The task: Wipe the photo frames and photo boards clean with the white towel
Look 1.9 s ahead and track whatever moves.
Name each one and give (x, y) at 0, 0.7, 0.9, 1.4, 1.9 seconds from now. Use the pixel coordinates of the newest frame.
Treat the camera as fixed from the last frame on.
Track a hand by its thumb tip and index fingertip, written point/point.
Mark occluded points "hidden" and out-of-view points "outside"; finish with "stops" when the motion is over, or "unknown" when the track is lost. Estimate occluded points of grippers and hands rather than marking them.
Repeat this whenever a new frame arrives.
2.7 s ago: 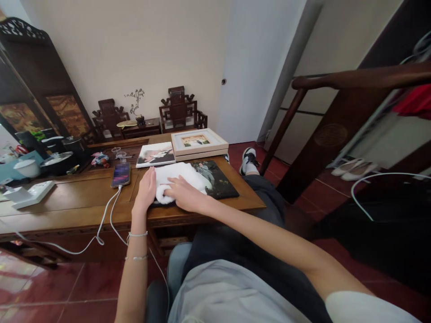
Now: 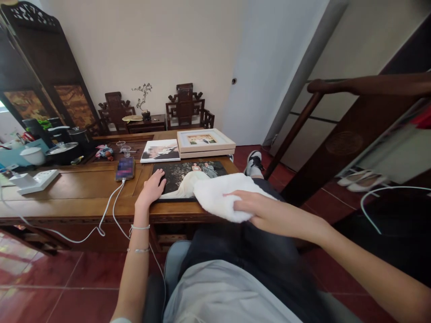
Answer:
white towel: (228, 195) (215, 158) (225, 179) (208, 165) (213, 188)
right hand: (252, 214)/(235, 218) (229, 170)/(220, 170) (243, 197)/(227, 197) (214, 176)/(202, 177) (226, 205)/(208, 206)

